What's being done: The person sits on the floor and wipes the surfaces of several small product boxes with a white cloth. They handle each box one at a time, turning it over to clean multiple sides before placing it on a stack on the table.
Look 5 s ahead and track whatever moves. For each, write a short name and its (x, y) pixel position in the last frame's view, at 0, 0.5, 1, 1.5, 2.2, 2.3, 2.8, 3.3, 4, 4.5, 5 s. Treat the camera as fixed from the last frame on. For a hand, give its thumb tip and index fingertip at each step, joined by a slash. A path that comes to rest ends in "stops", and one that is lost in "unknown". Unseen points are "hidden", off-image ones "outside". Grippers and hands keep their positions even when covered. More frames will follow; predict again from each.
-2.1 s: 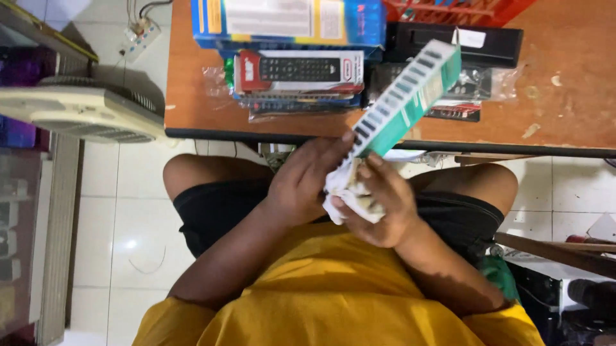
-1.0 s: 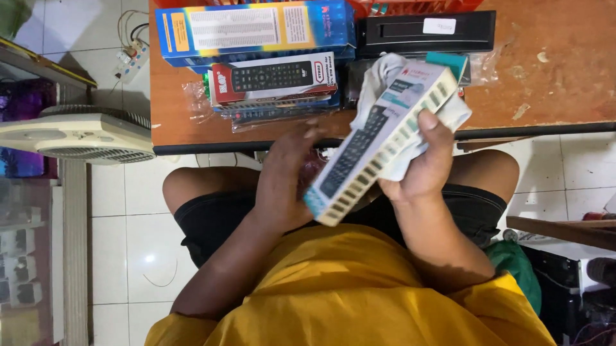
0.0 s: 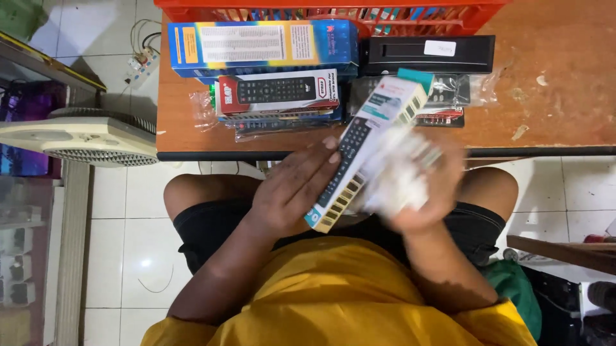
white and teal remote control box: (366, 151) (362, 158) (364, 160) (353, 146) (349, 165) (349, 153) (351, 163) (345, 159) (347, 169) (357, 164) (349, 173)
white cloth: (397, 175) (428, 138) (403, 176) (341, 228) (416, 151) (322, 240) (369, 212) (400, 157) (403, 169) (328, 244) (405, 170)
left hand: (339, 189)/(336, 158) (338, 194)/(340, 167) (337, 196)/(340, 165) (331, 194)/(328, 159) (322, 219)/(327, 171) (328, 197)/(325, 161) (323, 205)/(320, 167) (330, 203)/(321, 166) (327, 203)/(328, 176) (330, 203)/(330, 178) (325, 207)/(325, 174)
right hand: (353, 182)/(380, 162) (410, 144)/(427, 129) (421, 144)/(434, 129) (357, 199)/(369, 180) (366, 209)/(375, 176) (345, 234)/(356, 198) (360, 189)/(370, 172) (377, 154)/(403, 131) (377, 163)/(406, 140) (413, 170)/(424, 145) (363, 183)/(381, 165)

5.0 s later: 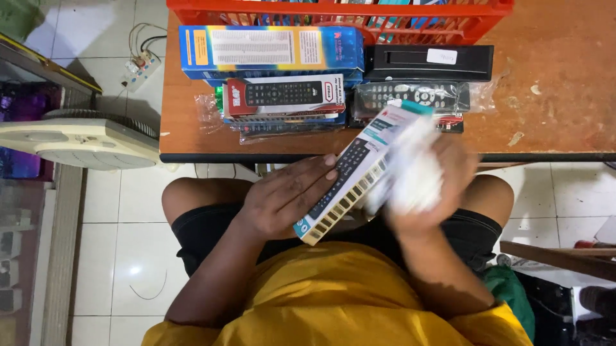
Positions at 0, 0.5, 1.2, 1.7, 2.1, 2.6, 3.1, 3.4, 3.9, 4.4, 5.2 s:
white and teal remote control box: (359, 173) (350, 166) (358, 143) (371, 146) (372, 145) (359, 140) (349, 138) (351, 152) (352, 146) (354, 142) (344, 148)
white cloth: (412, 171) (411, 153) (394, 169) (406, 157) (411, 164) (369, 174) (336, 196) (391, 141) (358, 183) (329, 202) (340, 195)
left hand: (335, 207)/(336, 174) (323, 190)/(333, 170) (330, 173)/(346, 171) (344, 185)/(364, 180) (366, 219)/(337, 152) (348, 202)/(337, 160) (338, 199)/(323, 150) (337, 205)/(320, 147) (335, 206)/(309, 150) (335, 205)/(302, 146) (331, 213)/(297, 157)
right hand: (370, 185)/(389, 166) (403, 130)/(432, 118) (351, 169)/(398, 140) (362, 147)/(386, 133) (376, 144)/(399, 147) (351, 182)/(386, 160) (333, 207)/(355, 173) (363, 161)/(399, 132) (346, 181)/(369, 157) (326, 207)/(336, 178) (324, 198)/(342, 186)

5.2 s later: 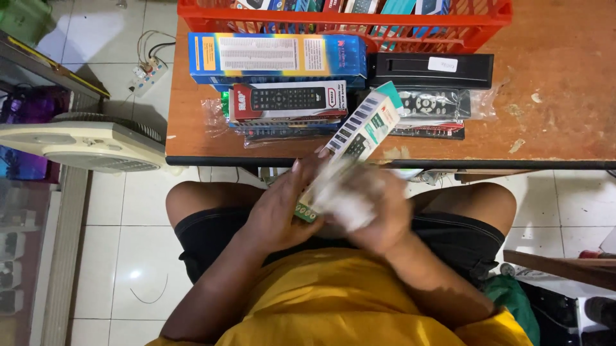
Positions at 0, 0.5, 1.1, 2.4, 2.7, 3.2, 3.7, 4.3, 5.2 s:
white and teal remote control box: (347, 151) (345, 155) (352, 150) (355, 158) (350, 166) (360, 159) (358, 162) (360, 155) (349, 155)
white cloth: (344, 197) (371, 167) (368, 179) (353, 192) (387, 160) (363, 189) (388, 173) (341, 217) (386, 157)
left hand: (334, 215)/(301, 158) (328, 207)/(299, 161) (335, 207)/(304, 160) (333, 211)/(312, 159) (330, 208)/(314, 162) (339, 212)/(319, 163) (340, 212)/(322, 172) (346, 223)/(317, 169) (333, 204)/(314, 162)
right hand: (327, 200)/(345, 188) (349, 176)/(368, 155) (338, 198)/(353, 177) (350, 195)/(357, 178) (371, 173)/(387, 157) (358, 197)/(373, 182) (370, 190)/(395, 179) (329, 226)/(343, 206) (366, 176)/(388, 157)

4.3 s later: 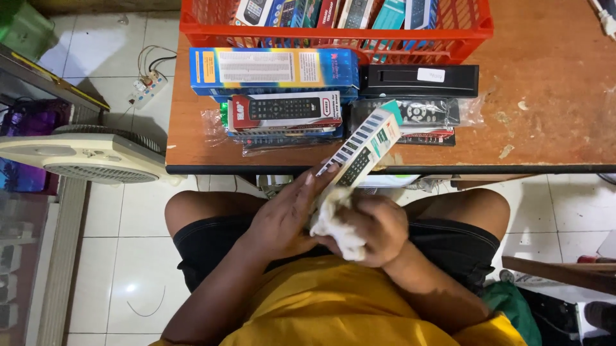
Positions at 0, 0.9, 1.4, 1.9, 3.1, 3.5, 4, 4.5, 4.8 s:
white and teal remote control box: (355, 161) (345, 162) (347, 161) (344, 163) (347, 159) (348, 147) (354, 152) (357, 151) (361, 157)
white cloth: (339, 223) (381, 164) (340, 207) (369, 182) (360, 190) (342, 214) (343, 222) (352, 221) (340, 224)
left hand: (343, 227)/(315, 175) (331, 210)/(312, 168) (332, 213)/(309, 168) (329, 208)/(309, 166) (332, 207)/(316, 167) (349, 204)/(324, 163) (351, 214)/(332, 165) (346, 207)/(330, 164) (352, 230)/(325, 167)
right hand: (327, 232)/(340, 212) (362, 183)/(383, 164) (340, 215)/(350, 195) (349, 193)/(362, 180) (341, 199)/(353, 184) (331, 214)/(349, 201) (327, 222)/(346, 205) (333, 213)/(353, 199) (325, 225)/(344, 209)

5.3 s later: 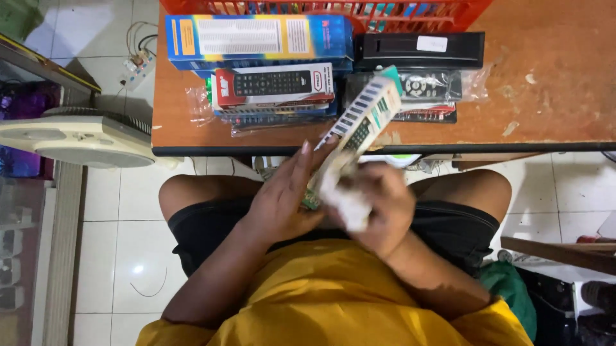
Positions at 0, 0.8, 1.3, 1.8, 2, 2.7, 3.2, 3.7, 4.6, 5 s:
white and teal remote control box: (351, 137) (346, 145) (343, 144) (345, 145) (346, 142) (348, 141) (349, 142) (340, 140) (326, 150) (330, 144)
white cloth: (344, 192) (375, 156) (370, 161) (370, 161) (384, 145) (390, 141) (417, 111) (403, 103) (397, 119) (385, 139)
left hand: (336, 190)/(314, 140) (332, 194)/(308, 142) (328, 197)/(300, 142) (330, 195)/(301, 139) (331, 193)/(306, 140) (331, 191)/(307, 141) (329, 193)/(306, 145) (321, 191)/(293, 143) (313, 198)/(270, 148) (309, 201)/(263, 145)
right hand: (335, 191)/(353, 180) (354, 167)/(374, 150) (355, 165)/(368, 154) (358, 159)/(381, 141) (362, 151)/(386, 137) (367, 146)/(391, 131) (388, 126)/(416, 113) (379, 118)/(404, 109) (376, 119)/(401, 104) (371, 132)/(395, 115)

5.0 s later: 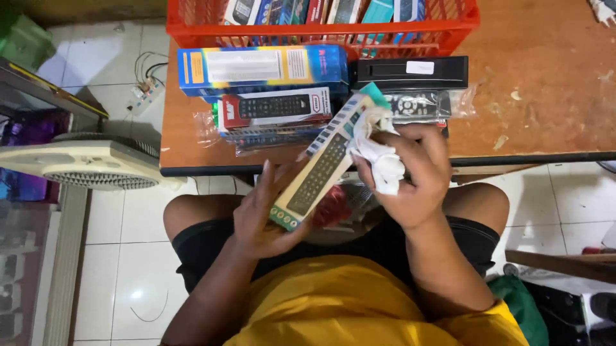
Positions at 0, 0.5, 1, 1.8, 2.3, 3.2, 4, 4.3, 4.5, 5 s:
white and teal remote control box: (327, 159) (320, 147) (325, 143) (326, 144) (329, 140) (333, 144) (339, 146) stops
white cloth: (378, 152) (363, 159) (362, 157) (349, 167) (342, 173) (349, 167) (370, 158) (353, 175) (352, 178) (353, 184)
left hand: (309, 213)/(265, 160) (310, 200)/(259, 150) (315, 198)/(267, 147) (315, 198)/(269, 148) (320, 196)/(275, 145) (321, 197)/(284, 148) (323, 200)/(292, 150) (322, 207)/(287, 154) (323, 208)/(288, 156) (323, 212)/(289, 160)
right hand: (365, 146)/(386, 130) (348, 159)/(365, 141) (347, 160)/(362, 142) (335, 169)/(349, 154) (331, 172)/(343, 155) (336, 172)/(351, 152) (353, 160)/(367, 142) (343, 176)/(354, 164) (340, 179)/(352, 166) (342, 184)/(350, 169)

